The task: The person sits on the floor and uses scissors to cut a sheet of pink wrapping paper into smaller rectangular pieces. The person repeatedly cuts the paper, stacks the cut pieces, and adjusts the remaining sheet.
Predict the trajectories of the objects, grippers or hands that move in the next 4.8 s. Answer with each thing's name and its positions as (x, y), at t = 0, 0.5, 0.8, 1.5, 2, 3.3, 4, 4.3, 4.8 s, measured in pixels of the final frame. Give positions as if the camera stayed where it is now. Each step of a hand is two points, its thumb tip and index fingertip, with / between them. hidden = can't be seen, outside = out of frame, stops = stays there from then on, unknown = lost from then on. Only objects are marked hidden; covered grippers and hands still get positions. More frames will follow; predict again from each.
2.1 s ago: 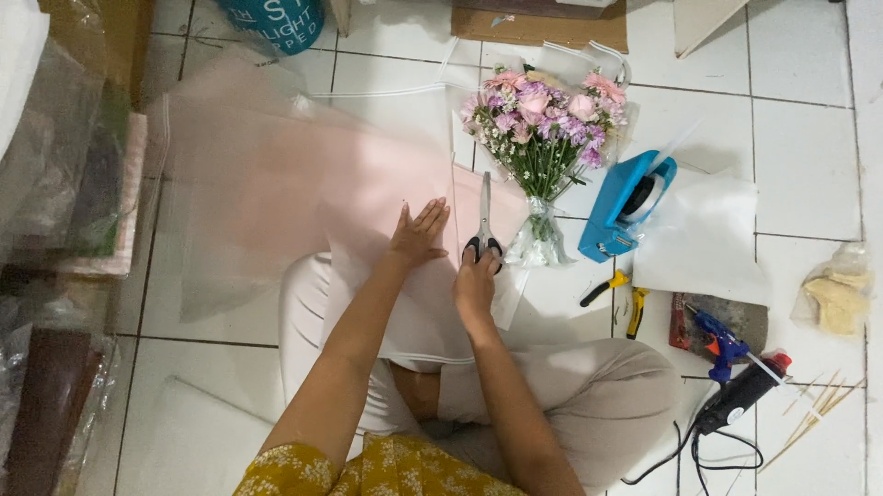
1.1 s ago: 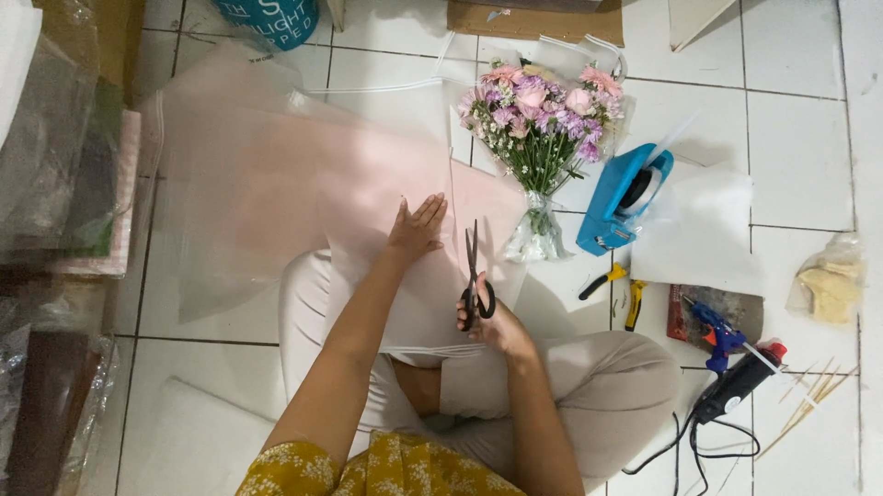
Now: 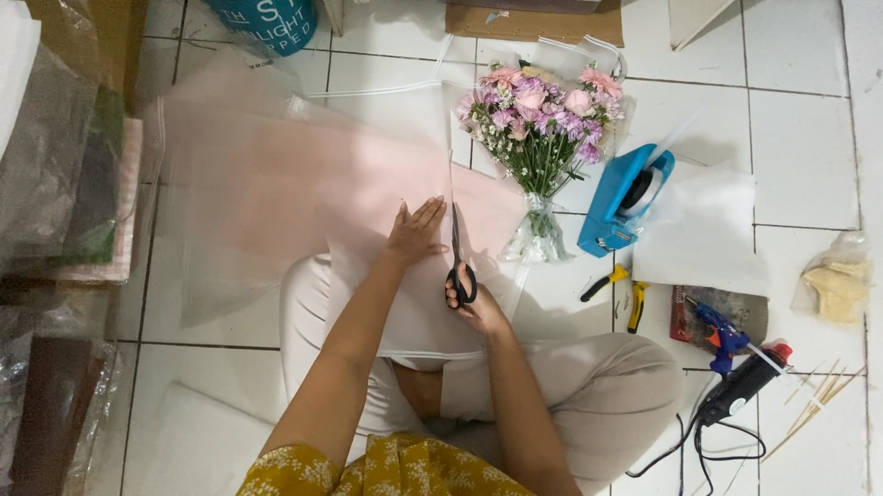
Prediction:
left hand: (450, 250)/(445, 206) (451, 249)/(447, 206) (451, 236)/(450, 211) (446, 213)/(452, 198) (450, 207)/(457, 185) (432, 193)/(440, 177) (430, 208)/(439, 180) stops

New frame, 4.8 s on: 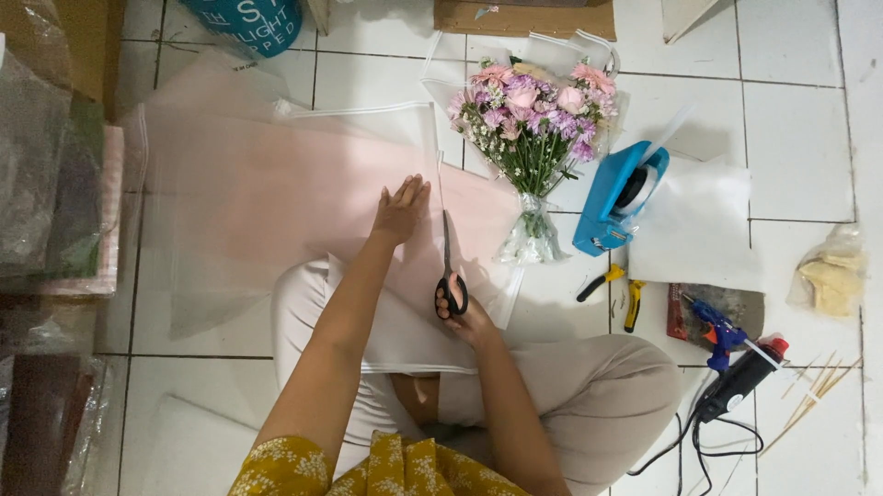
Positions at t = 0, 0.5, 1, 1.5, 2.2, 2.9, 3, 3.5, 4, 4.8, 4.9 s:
black-handled scissors: (447, 266) (445, 263) (444, 261) (443, 254) (438, 249) (437, 245) (438, 246) (438, 240) (437, 234) (441, 242) (446, 253)
right hand: (454, 268)/(437, 295) (450, 267)/(436, 293) (448, 266)/(436, 290) (444, 259)/(436, 284) (438, 253)/(428, 276) (440, 250)/(431, 275) (440, 250)/(432, 274) (437, 244)/(430, 269) (438, 237)/(430, 262) (434, 248)/(433, 276) (437, 262)/(443, 286)

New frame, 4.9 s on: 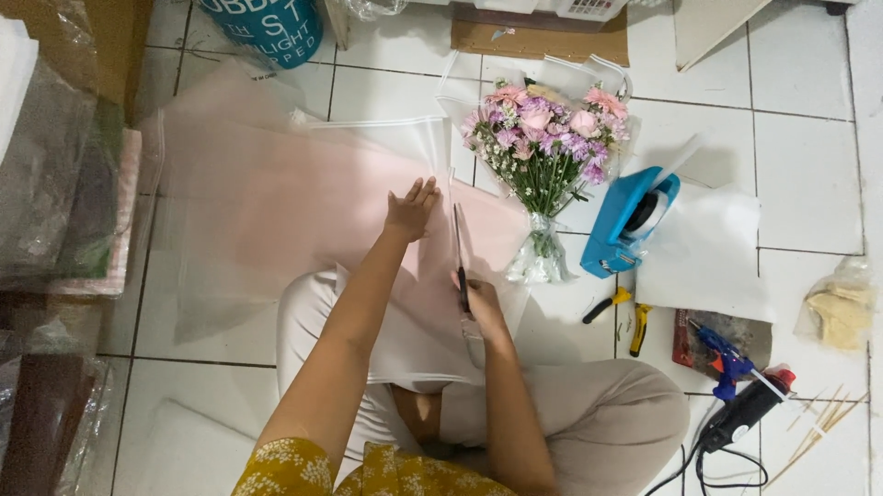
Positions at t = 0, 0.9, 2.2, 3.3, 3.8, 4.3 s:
black-handled scissors: (459, 262) (479, 239) (479, 239) (464, 243) (459, 286) (455, 290)
translucent pale pink wrapping sheet with white border: (385, 251) (385, 250) (380, 295) (386, 305) stops
left hand: (426, 235)/(437, 193) (424, 234)/(436, 192) (439, 234)/(435, 208) (440, 235)/(437, 200) stops
right hand: (450, 270)/(456, 295) (454, 290)/(470, 263) (440, 337)/(439, 325) (461, 272)/(477, 252) (444, 307)/(449, 319) (454, 288)/(446, 322)

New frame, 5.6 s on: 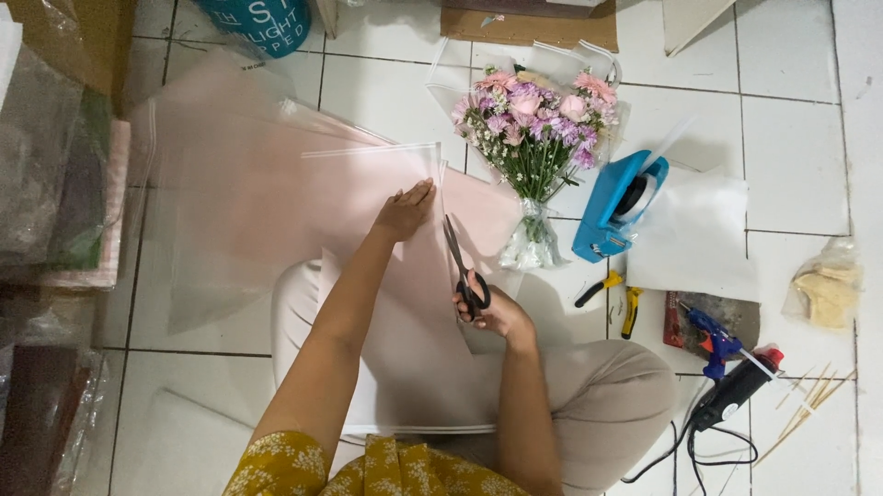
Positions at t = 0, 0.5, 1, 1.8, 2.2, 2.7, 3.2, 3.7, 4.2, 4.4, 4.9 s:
black-handled scissors: (462, 270) (448, 255) (444, 253) (443, 247) (443, 245) (444, 245) (445, 260) (447, 252) (446, 244) stops
left hand: (427, 215)/(434, 190) (425, 225)/(433, 189) (424, 224)/(432, 188) (425, 226)/(432, 190) (421, 209)/(431, 183) (425, 206)/(435, 171) (425, 220)/(434, 182) stops
right hand: (467, 265)/(456, 300) (449, 259)/(438, 285) (449, 256)/(432, 282) (444, 250)/(432, 274) (444, 249)/(433, 273) (444, 249)/(433, 272) (445, 265)/(436, 287) (449, 257)/(439, 279) (448, 250)/(437, 273) stops

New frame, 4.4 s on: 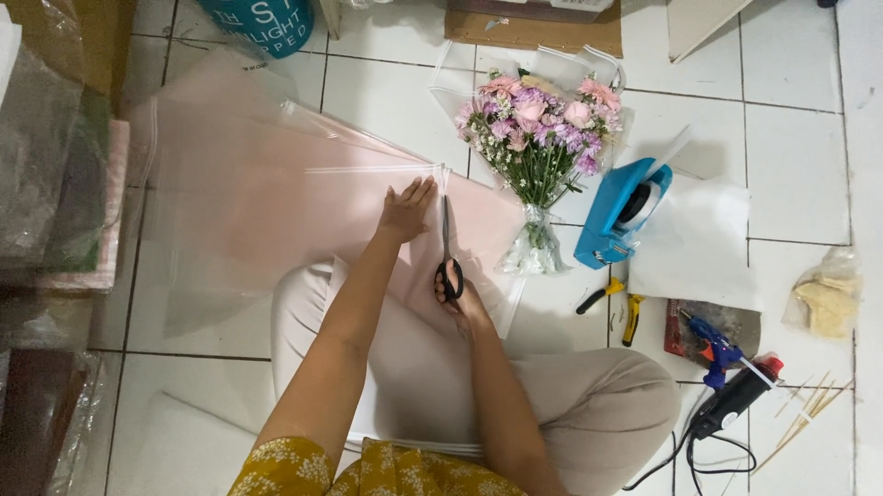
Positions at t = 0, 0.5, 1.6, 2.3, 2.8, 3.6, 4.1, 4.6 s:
black-handled scissors: (447, 252) (448, 250) (444, 234) (444, 228) (445, 221) (456, 225) (454, 223) (452, 215)
right hand: (448, 257)/(436, 279) (447, 255)/(438, 277) (442, 239)/(436, 261) (441, 233)/(436, 256) (440, 226)/(435, 249) (449, 231)/(447, 253) (449, 227)/(448, 253) (447, 221)/(447, 243)

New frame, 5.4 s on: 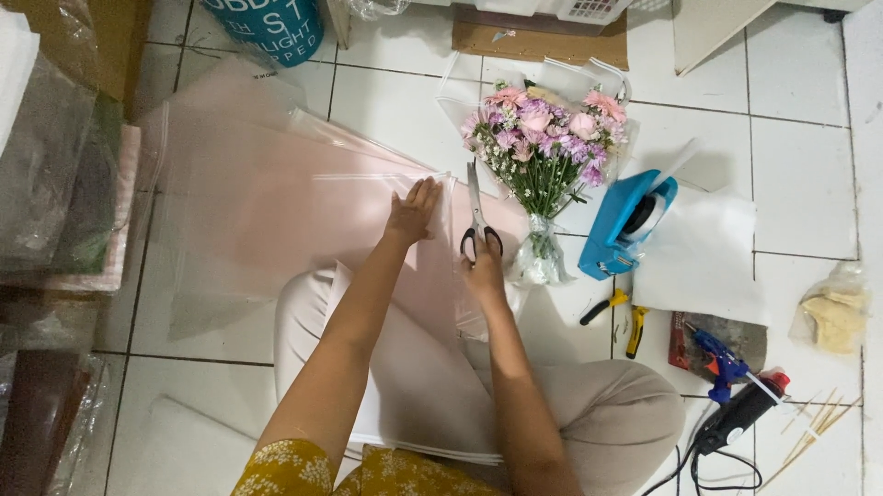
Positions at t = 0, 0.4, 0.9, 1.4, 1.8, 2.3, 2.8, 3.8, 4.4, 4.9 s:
black-handled scissors: (479, 220) (499, 245) stops
translucent pale pink wrapping sheet with white border: (392, 311) (396, 309) (386, 309) (400, 279) (404, 275) (390, 276) (414, 245) (492, 211) (506, 213) (441, 209)
left hand: (431, 238)/(441, 186) (437, 234)/(444, 190) (424, 229)/(426, 194) (369, 252)/(356, 218) (361, 239)/(313, 217) (305, 246)/(308, 220) (358, 271)/(343, 252) (374, 243)/(326, 214) (370, 252)/(348, 228) (355, 231)/(341, 200)
right hand: (464, 259)/(477, 235) (442, 331)/(462, 312) (459, 320)/(463, 309) (474, 297)/(476, 268) (479, 297)/(476, 265) (505, 264)/(491, 244) (529, 280)/(490, 257) (601, 250)/(612, 245) (612, 252)/(609, 250) (435, 270)/(423, 244)

